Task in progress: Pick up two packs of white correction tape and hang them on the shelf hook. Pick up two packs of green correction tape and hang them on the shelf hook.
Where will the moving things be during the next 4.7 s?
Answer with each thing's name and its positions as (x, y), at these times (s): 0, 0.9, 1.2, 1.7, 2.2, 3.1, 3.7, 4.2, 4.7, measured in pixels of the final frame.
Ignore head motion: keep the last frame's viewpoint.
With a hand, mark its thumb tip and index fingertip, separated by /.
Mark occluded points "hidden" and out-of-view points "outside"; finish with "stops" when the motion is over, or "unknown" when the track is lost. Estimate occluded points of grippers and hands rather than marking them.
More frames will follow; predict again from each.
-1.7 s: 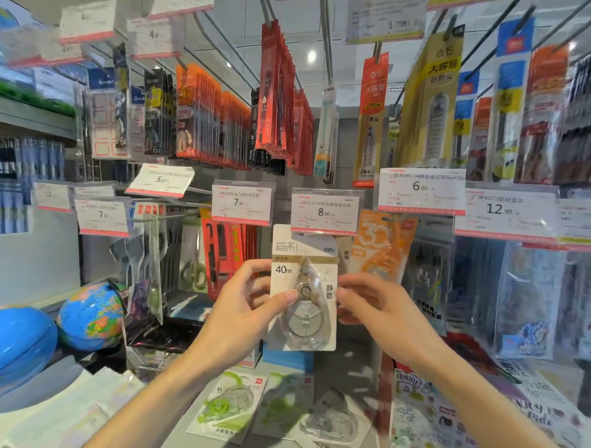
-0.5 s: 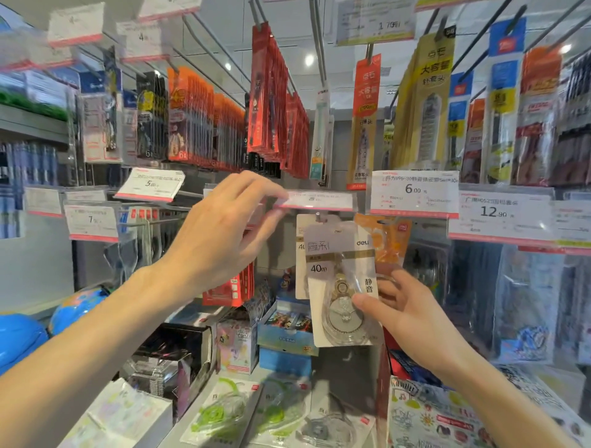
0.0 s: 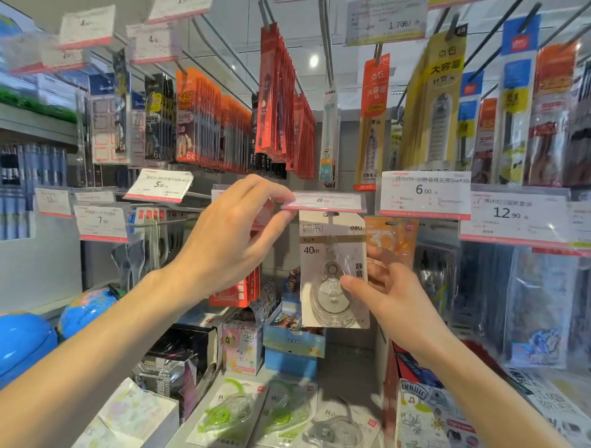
white correction tape pack: (333, 270) (328, 275) (329, 273) (329, 265) (327, 259) stops
green correction tape pack: (227, 412) (227, 412) (227, 412) (227, 412) (227, 412) (227, 412) (233, 413) (245, 423) (246, 402)
8.00 price tag holder: (324, 200) (326, 216) stops
left hand: (287, 209)/(289, 198) (316, 275)/(301, 241) (329, 275)/(313, 232) (328, 263)/(307, 231) (299, 279)/(298, 268) (165, 355)/(165, 345) (231, 387)/(237, 374) (245, 418)/(250, 387) (244, 398)/(251, 358)
right hand: (344, 277)/(357, 253) (339, 282)/(354, 246) (388, 269)/(391, 253) (389, 266)/(404, 256) (436, 294)/(437, 286) (269, 368)/(265, 365) (289, 395)/(299, 393) (309, 425)/(313, 415) (270, 385)/(273, 384)

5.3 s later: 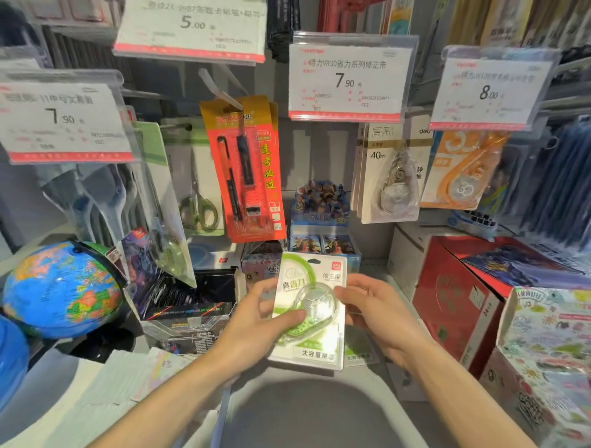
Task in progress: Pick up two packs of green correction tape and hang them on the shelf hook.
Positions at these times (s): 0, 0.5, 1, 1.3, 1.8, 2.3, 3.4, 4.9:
green correction tape pack: (309, 310) (276, 301) (265, 301) (282, 306) (295, 246) (297, 211) (262, 150) (256, 239)
green correction tape pack: (358, 344) (334, 331) (315, 337) (353, 330) (408, 254) (490, 233) (383, 174) (326, 169)
left hand: (300, 320)/(285, 284) (271, 314)/(255, 273) (259, 312)/(242, 275) (274, 320)/(258, 282) (289, 268)/(265, 221) (310, 240)/(269, 179) (276, 179)/(212, 82) (252, 256)/(218, 212)
right hand: (333, 291)/(325, 287) (321, 322)/(357, 326) (304, 337)/(325, 302) (351, 329)/(368, 304) (408, 260)/(432, 230) (448, 247)/(478, 207) (362, 178)/(382, 161) (358, 182)/(351, 173)

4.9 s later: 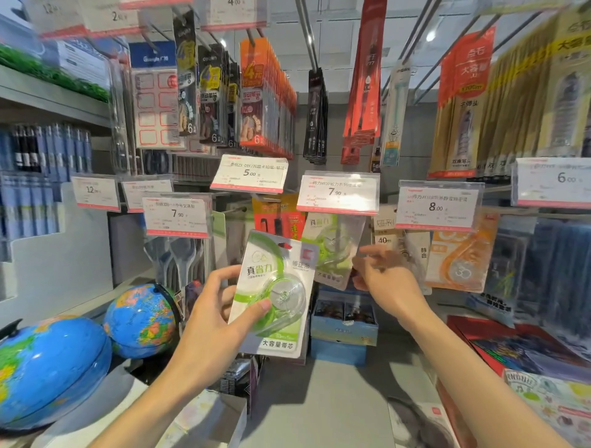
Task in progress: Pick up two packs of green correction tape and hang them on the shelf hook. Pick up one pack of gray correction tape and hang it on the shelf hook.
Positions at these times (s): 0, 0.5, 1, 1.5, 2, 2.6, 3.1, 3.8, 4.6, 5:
green correction tape pack: (274, 295) (342, 306) (386, 309) (344, 272) (340, 249) (341, 254) (335, 248) (331, 244) stops
green correction tape pack: (332, 248) (357, 221) (357, 221) (357, 221) hidden hidden hidden hidden hidden hidden
7.90 price tag holder: (338, 193) (338, 193) (338, 193) (339, 175) (339, 184) (337, 198) stops
left hand: (267, 305)/(250, 272) (334, 315)/(316, 280) (310, 236)/(310, 204) (307, 181)/(311, 170) (310, 195)/(310, 182) (320, 256)/(305, 214) (328, 240)/(306, 210) (311, 292)/(307, 267) (384, 404)/(389, 397) (391, 406)/(393, 391)
right hand: (364, 258)/(360, 250) (359, 306)/(360, 290) (396, 311)/(398, 285) (358, 268)/(368, 241) (354, 238)/(362, 225) (356, 236)/(360, 227) (352, 241)/(369, 219) (390, 279)/(386, 273) (410, 440)/(418, 424) (403, 446)/(424, 416)

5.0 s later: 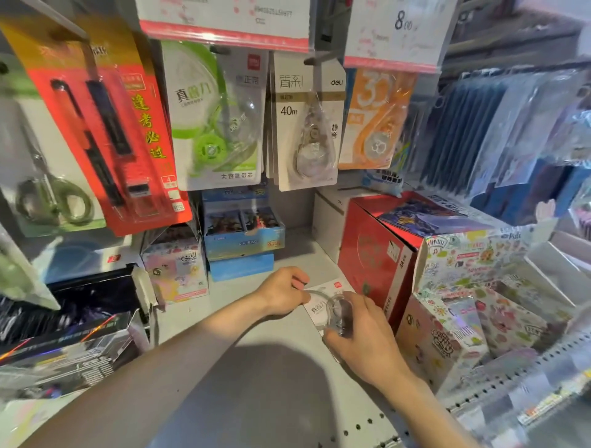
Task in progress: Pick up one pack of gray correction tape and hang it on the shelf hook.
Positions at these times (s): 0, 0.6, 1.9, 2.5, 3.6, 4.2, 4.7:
gray correction tape pack: (333, 312) (316, 301) (325, 174) (269, 130) (246, 135) (231, 133) (231, 133)
7.90 price tag holder: (226, 17) (226, 17) (226, 17) outside (220, 6) stops
left hand: (307, 298)/(306, 283) (293, 279)/(295, 265) (215, 101)/(178, 56) (177, 14)/outside (202, 146)/(166, 78) (232, 136)/(169, 66) (213, 142)/(178, 92)
right hand: (328, 329)/(340, 297) (314, 312)/(331, 270) (333, 184)/(341, 149) (277, 143)/(293, 111) (254, 114)/(266, 74) (269, 140)/(271, 113) (300, 162)/(295, 136)

